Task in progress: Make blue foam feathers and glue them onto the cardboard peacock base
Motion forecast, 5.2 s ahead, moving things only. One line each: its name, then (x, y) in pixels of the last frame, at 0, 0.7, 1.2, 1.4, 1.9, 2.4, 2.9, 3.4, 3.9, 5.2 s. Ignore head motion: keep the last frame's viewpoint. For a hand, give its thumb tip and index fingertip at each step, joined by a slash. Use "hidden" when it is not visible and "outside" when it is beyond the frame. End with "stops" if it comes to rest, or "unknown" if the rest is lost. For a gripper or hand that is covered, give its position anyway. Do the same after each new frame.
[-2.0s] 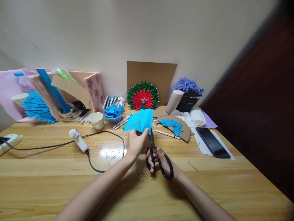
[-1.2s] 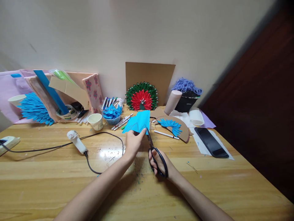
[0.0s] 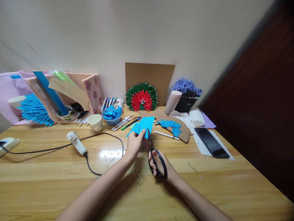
blue foam sheet: (143, 126) (147, 126) (150, 134) (151, 137) (150, 137) (152, 139) (152, 140) (153, 140) (150, 135) (151, 141)
left hand: (146, 129)/(143, 138) (148, 131)/(143, 138) (140, 125)/(139, 133) (142, 127)/(140, 135) (142, 126)/(140, 134) (144, 128)/(143, 136) (146, 130)/(144, 138) (146, 130)/(143, 138) (145, 131)/(143, 139) (134, 133)/(130, 138)
right hand: (152, 150)/(148, 159) (155, 148)/(149, 157) (156, 153)/(148, 163) (157, 151)/(148, 164) (155, 153)/(150, 164) (160, 150)/(150, 162) (157, 151)/(150, 161) (160, 149)/(149, 162) (157, 151)/(150, 161) (161, 147)/(151, 158)

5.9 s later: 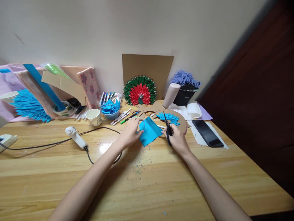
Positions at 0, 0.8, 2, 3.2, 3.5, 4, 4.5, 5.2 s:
black scissors: (168, 130) (183, 126) (155, 146) (155, 145) stops
blue foam sheet: (150, 131) (144, 121) (141, 117) (140, 118) (141, 116) (144, 117) (145, 117) (148, 118)
left hand: (143, 131)/(144, 121) (138, 118)/(136, 118) (143, 120)/(141, 119) (143, 120)/(140, 119) (146, 124)/(143, 123) (147, 127)/(144, 128) (146, 126)/(143, 127) (149, 127)/(144, 128)
right hand: (164, 132)/(166, 131) (178, 124)/(173, 126) (162, 142)/(153, 155) (160, 143)/(153, 154) (159, 142)/(154, 153) (162, 141)/(153, 154) (156, 142)/(152, 152) (155, 143)/(151, 151)

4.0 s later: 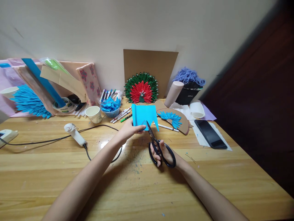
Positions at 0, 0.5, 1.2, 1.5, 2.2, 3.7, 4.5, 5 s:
black scissors: (156, 144) (155, 144) (155, 144) (156, 144) (157, 146) (156, 148) (156, 149) (154, 151)
blue foam sheet: (145, 116) (146, 116) (149, 117) (145, 114) (151, 124) (150, 128) (150, 130) (145, 134)
left hand: (148, 126)/(144, 126) (147, 125)/(143, 126) (150, 126)/(144, 127) (145, 121)/(140, 124) (146, 124)/(141, 127) (143, 127)/(140, 125) (139, 126)/(139, 128) (138, 117)/(137, 123)
right hand: (162, 142)/(153, 154) (156, 142)/(152, 152) (155, 143)/(151, 151) (155, 142)/(151, 150) (164, 141)/(152, 154) (161, 145)/(154, 158) (162, 143)/(154, 157) (157, 148)/(153, 160)

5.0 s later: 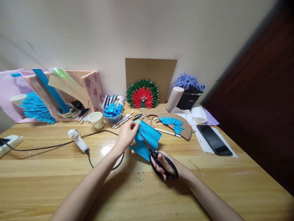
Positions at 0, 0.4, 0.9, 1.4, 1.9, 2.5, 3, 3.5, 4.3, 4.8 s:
blue foam sheet: (147, 140) (148, 140) (151, 139) (153, 132) (156, 140) (155, 139) (155, 139) (153, 142) (149, 144) (147, 146)
left hand: (140, 123)/(139, 128) (143, 128)/(138, 135) (147, 130)/(139, 136) (145, 127)/(142, 134) (147, 131)/(143, 137) (147, 132)/(143, 137) (147, 132)/(145, 138) (150, 134)/(148, 128) (149, 137)/(153, 129) (149, 137)/(153, 127)
right hand: (159, 154)/(155, 167) (161, 150)/(154, 163) (164, 149)/(152, 164) (163, 150)/(152, 160) (163, 149)/(152, 160) (167, 149)/(152, 161) (167, 150)/(153, 161) (164, 153)/(153, 165) (166, 152)/(154, 166) (170, 154)/(156, 167)

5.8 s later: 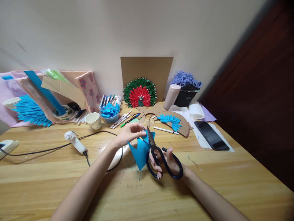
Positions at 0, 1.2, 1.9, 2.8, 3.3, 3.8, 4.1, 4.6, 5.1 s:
black scissors: (156, 153) (157, 151) (168, 138) (167, 137) (174, 136) (169, 141) (174, 135) (173, 137) (165, 138)
blue foam sheet: (142, 151) (144, 149) (148, 145) (153, 140) (159, 139) (154, 132) (146, 124) (153, 131) (139, 117)
small blue foam cutout: hidden hidden (145, 132) (126, 134) hidden hidden hidden (127, 135) hidden
left hand: (148, 134)/(145, 131) (149, 136)/(146, 133) (145, 130)/(144, 128) (130, 128)/(130, 127) (149, 136)/(145, 135) (149, 126)/(150, 130) (143, 124)/(141, 124) (155, 135)/(152, 133) (144, 126)/(142, 129)
right hand: (171, 149)/(153, 163) (171, 148)/(153, 161) (157, 137)/(161, 141) (159, 138)/(165, 146) (163, 135)/(163, 141) (158, 138)/(158, 142) (168, 132)/(163, 137) (159, 137)/(165, 138) (171, 133)/(157, 143)

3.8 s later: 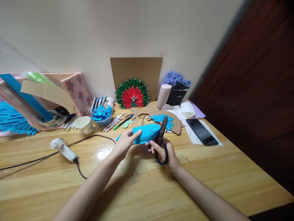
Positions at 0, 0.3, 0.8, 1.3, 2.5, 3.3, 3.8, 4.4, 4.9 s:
black scissors: (161, 141) (166, 135) (166, 137) (158, 139) (149, 151) stops
blue foam sheet: (146, 133) (138, 126) (146, 133) (131, 120) (134, 125) (135, 124) (135, 124) (137, 125) (138, 126)
left hand: (141, 128)/(143, 132) (134, 126)/(134, 126) (147, 137)/(145, 134) (137, 128)/(135, 131) (140, 132)/(138, 134) (141, 132)/(140, 135) (142, 133)/(140, 135) (141, 132)/(140, 135) (140, 132)/(138, 137)
right hand: (151, 140)/(151, 143) (160, 133)/(156, 137) (152, 139)/(158, 139) (162, 134)/(150, 144) (156, 145)/(145, 161) (156, 149)/(146, 160) (150, 151)/(147, 158) (150, 151)/(146, 159) (156, 148)/(146, 160)

